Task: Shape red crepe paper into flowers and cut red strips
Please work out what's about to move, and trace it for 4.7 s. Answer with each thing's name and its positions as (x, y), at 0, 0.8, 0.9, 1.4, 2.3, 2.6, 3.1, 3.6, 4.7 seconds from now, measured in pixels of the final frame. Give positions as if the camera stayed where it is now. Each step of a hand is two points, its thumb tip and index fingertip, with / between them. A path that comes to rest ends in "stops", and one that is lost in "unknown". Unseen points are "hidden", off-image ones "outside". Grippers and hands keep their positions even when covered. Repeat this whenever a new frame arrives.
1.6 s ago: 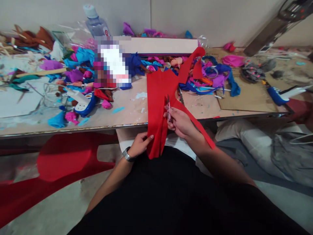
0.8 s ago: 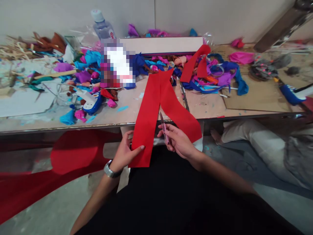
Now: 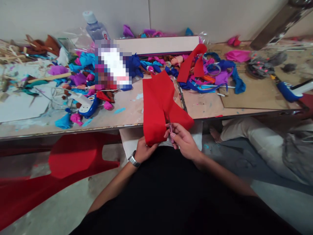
red crepe paper sheet: (157, 110) (162, 118) (162, 119) (160, 120) (157, 122) stops
pink-handled scissors: (171, 131) (173, 139) (173, 142) (172, 140) (171, 138) (172, 138) (174, 140) (173, 139) (170, 139)
left hand: (158, 143)/(158, 140) (155, 138)/(158, 136) (154, 133)/(157, 133) (157, 130)/(156, 129) (156, 134)/(155, 132) (156, 134)/(156, 132) (157, 135)/(156, 132) (159, 136)/(159, 134) (160, 135)/(160, 133)
right hand: (170, 133)/(166, 127) (174, 145)/(169, 141) (174, 147)/(168, 142) (174, 143)/(169, 141) (171, 140)/(167, 141) (174, 141)/(168, 136) (175, 143)/(173, 142) (174, 142)/(169, 141) (169, 141)/(167, 143)

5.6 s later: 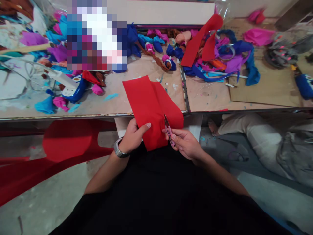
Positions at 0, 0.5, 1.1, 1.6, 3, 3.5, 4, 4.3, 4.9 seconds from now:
red crepe paper sheet: (152, 114) (151, 113) (153, 107) (151, 104) (161, 45) (157, 72) (158, 88) stops
pink-handled scissors: (169, 130) (169, 130) (170, 128) (169, 127) (185, 75) (161, 43) (159, 56) (157, 50) (157, 54)
left hand: (150, 123)/(150, 119) (151, 125)/(151, 121) (150, 116)/(148, 105) (154, 120)/(151, 114) (160, 59)/(162, 54) (149, 37)/(146, 29) (150, 49)/(147, 47) (149, 52)/(137, 34) (146, 59)/(143, 36)
right hand: (168, 135)/(165, 138) (169, 134)/(166, 138) (170, 134)/(165, 132) (170, 133)/(165, 133) (183, 84)/(174, 82) (158, 43)/(157, 47) (156, 56)/(155, 59) (154, 49)/(154, 55) (154, 53)/(154, 59)

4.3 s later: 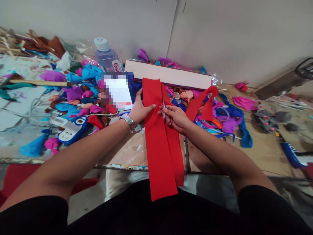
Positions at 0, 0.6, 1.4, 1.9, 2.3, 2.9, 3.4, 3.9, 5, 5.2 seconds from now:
left hand: (156, 106)/(148, 90) (153, 110)/(153, 93) (153, 111)/(154, 94) (154, 110)/(156, 93) (154, 110)/(156, 105) (154, 111)/(157, 98) (155, 111)/(158, 98) (155, 111)/(158, 98) (155, 112)/(158, 103) (155, 112)/(159, 103)
right hand: (161, 107)/(160, 110) (161, 112)/(160, 113) (162, 115)/(159, 115) (162, 115)/(159, 115) (163, 113)/(159, 114) (162, 113)/(159, 114) (162, 114)/(159, 114) (162, 114)/(159, 115) (163, 111)/(160, 112) (163, 112)/(160, 112)

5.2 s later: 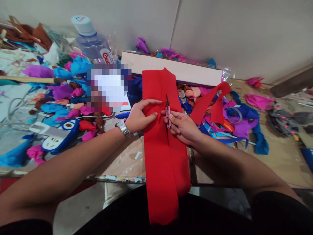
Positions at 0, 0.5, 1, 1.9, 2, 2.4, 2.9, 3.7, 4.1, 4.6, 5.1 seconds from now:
pink-handled scissors: (168, 112) (167, 113) (167, 113) (169, 110) (169, 110) (170, 109) (171, 106) (172, 106) (172, 106) (174, 104) (175, 104)
right hand: (166, 114)/(163, 114) (166, 115)/(162, 115) (166, 115)/(162, 115) (167, 112)/(164, 113) (168, 112)/(164, 112) (168, 111)/(164, 111) (170, 109)/(165, 109) (170, 108)/(166, 108) (170, 108)/(166, 108) (172, 105)/(168, 106) (172, 105)/(168, 105)

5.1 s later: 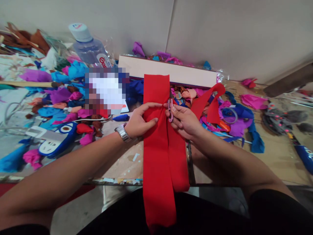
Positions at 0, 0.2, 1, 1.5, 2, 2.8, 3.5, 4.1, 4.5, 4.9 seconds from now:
pink-handled scissors: (171, 105) (171, 105) (172, 104) (172, 103) (169, 105) (172, 104) (173, 100) stops
right hand: (168, 106)/(165, 107) (168, 107)/(165, 107) (169, 106)/(165, 106) (170, 105)/(166, 105) (169, 108)/(165, 108) (169, 106)/(166, 106) (171, 103)/(168, 102) stops

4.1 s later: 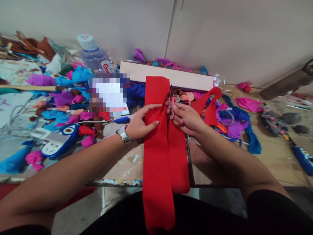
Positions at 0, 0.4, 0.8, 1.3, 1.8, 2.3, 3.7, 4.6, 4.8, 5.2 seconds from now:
red crepe paper sheet: (157, 149) (158, 150) (158, 150) (158, 151) (158, 151) (158, 151) (158, 152) (157, 152) (157, 152) (161, 133)
pink-handled scissors: (172, 102) (172, 103) (173, 102) (174, 101) (174, 101) (176, 99) (178, 97) (179, 96) (179, 96) (186, 92)
left hand: (159, 121)/(160, 106) (159, 122)/(160, 107) (160, 122)/(161, 107) (160, 124)/(162, 109) (160, 124)/(162, 109) (160, 124)/(162, 109) (160, 126)/(164, 111) (158, 126)/(164, 111) (158, 126)/(164, 112) (160, 109)/(156, 88)
right hand: (169, 105)/(167, 105) (169, 106)/(167, 105) (169, 105)/(167, 104) (170, 104)/(168, 104) (170, 104)/(168, 104) (172, 102)/(169, 102) (175, 99)/(172, 99) (177, 97)/(173, 97) (176, 99)/(174, 97) (185, 93)/(180, 93)

